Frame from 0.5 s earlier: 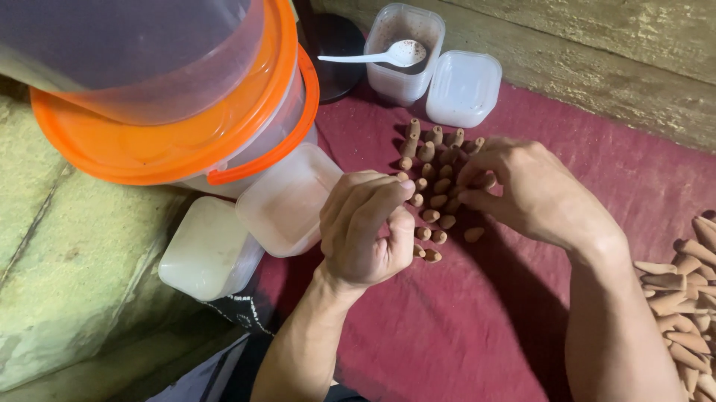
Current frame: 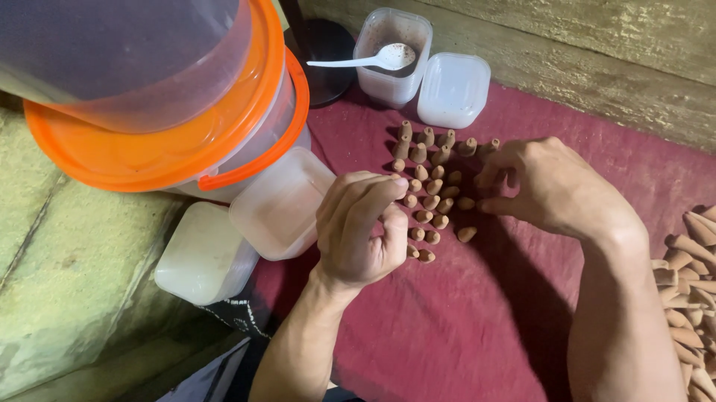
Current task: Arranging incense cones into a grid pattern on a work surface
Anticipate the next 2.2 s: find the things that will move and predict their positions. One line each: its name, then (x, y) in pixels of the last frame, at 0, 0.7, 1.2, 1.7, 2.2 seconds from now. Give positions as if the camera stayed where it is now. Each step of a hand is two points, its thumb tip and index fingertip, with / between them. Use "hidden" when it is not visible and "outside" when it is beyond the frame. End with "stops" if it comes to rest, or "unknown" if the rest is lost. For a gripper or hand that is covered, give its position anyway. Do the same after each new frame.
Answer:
right hand: (486, 208)/(485, 191) (481, 180)/(478, 182) (476, 191)/(473, 186) (463, 207)/(488, 219) (471, 199)/(472, 204)

